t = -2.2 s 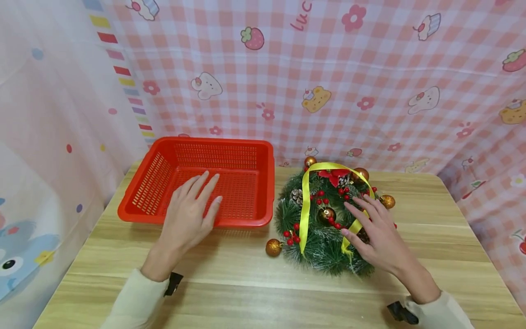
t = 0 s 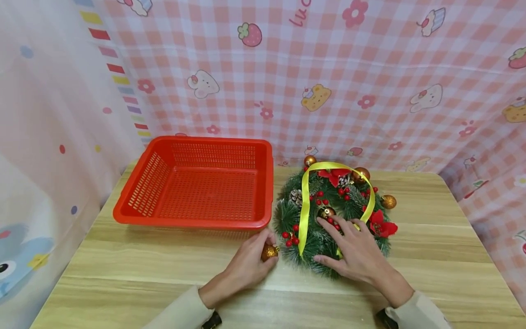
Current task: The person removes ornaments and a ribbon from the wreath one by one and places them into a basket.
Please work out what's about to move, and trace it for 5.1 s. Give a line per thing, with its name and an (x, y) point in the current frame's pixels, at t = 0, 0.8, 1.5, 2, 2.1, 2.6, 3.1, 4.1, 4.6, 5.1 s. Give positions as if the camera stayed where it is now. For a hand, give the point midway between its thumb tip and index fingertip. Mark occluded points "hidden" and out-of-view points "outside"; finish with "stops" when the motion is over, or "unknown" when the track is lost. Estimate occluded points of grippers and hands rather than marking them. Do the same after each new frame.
left hand: (275, 248) (275, 247) (280, 249) (280, 238) (279, 238) (284, 242) (278, 239) (278, 238) (279, 237) (284, 240)

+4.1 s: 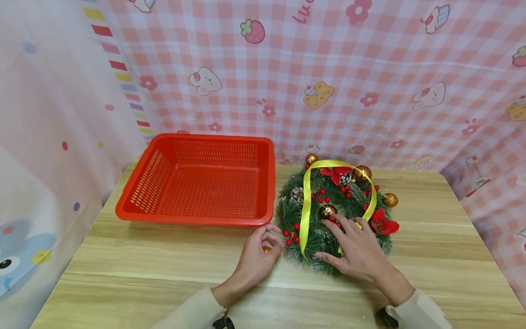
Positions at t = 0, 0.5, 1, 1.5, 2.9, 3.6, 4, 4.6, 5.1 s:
small glittery gold bauble: (266, 249) (267, 249) (272, 252) (279, 251) (260, 230) (225, 202) (216, 193) (212, 192) (240, 216)
left hand: (280, 236) (280, 235) (286, 238) (291, 239) (276, 217) (243, 189) (232, 182) (227, 178) (244, 182)

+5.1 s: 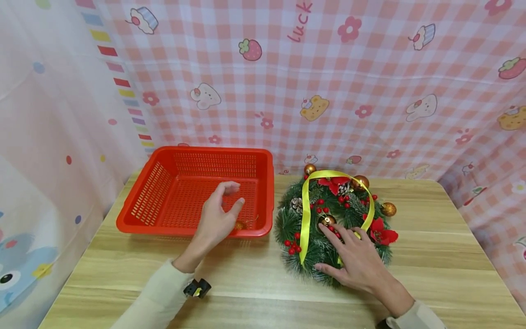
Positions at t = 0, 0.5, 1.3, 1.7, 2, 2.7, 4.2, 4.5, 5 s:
left hand: (243, 192) (268, 201) (275, 206) (276, 207) (275, 207) (274, 206) (329, 217) (332, 217) (334, 210)
right hand: (314, 241) (313, 241) (320, 236) (359, 210) (354, 213) (351, 208) (350, 210) unknown

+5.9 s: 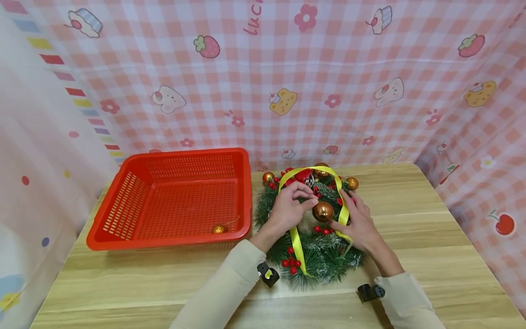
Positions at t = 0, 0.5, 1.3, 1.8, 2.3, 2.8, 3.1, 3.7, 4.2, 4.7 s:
large shiny copper bauble: (323, 211) (318, 213) (277, 231) (276, 223) (285, 212) (293, 205) (286, 205) (248, 204) (220, 203) (197, 203)
left hand: (312, 195) (305, 197) (287, 204) (288, 216) (293, 205) (301, 195) (297, 194) (269, 192) (248, 189) (229, 188)

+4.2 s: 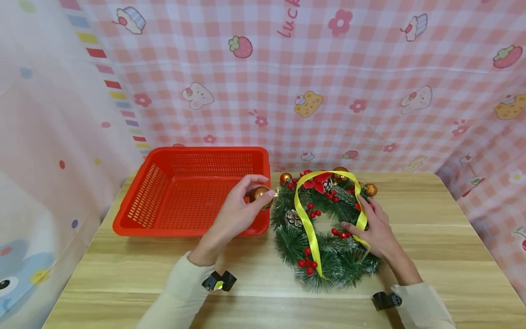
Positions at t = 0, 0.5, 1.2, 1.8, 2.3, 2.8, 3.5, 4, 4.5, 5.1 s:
large shiny copper bauble: (261, 196) (236, 195) (216, 197) (212, 197) (216, 198) (220, 200) stops
left hand: (271, 187) (251, 186) (229, 188) (225, 190) (232, 193) (264, 193) (273, 196) stops

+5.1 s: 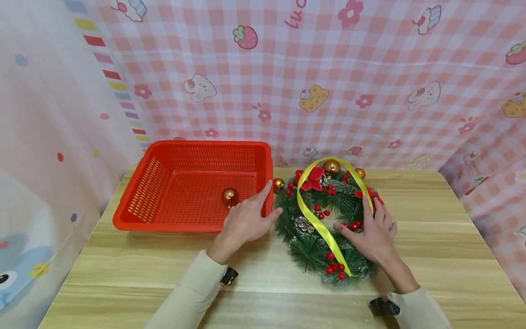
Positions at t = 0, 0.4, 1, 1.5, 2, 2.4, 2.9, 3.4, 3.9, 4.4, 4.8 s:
left hand: (275, 193) (275, 193) (275, 193) (276, 193) (275, 193) (275, 194) (275, 193) (275, 194) (275, 193) (274, 193) (283, 207)
right hand: (345, 206) (348, 205) (359, 202) (357, 203) (354, 197) (354, 196) (353, 196) (351, 189) stops

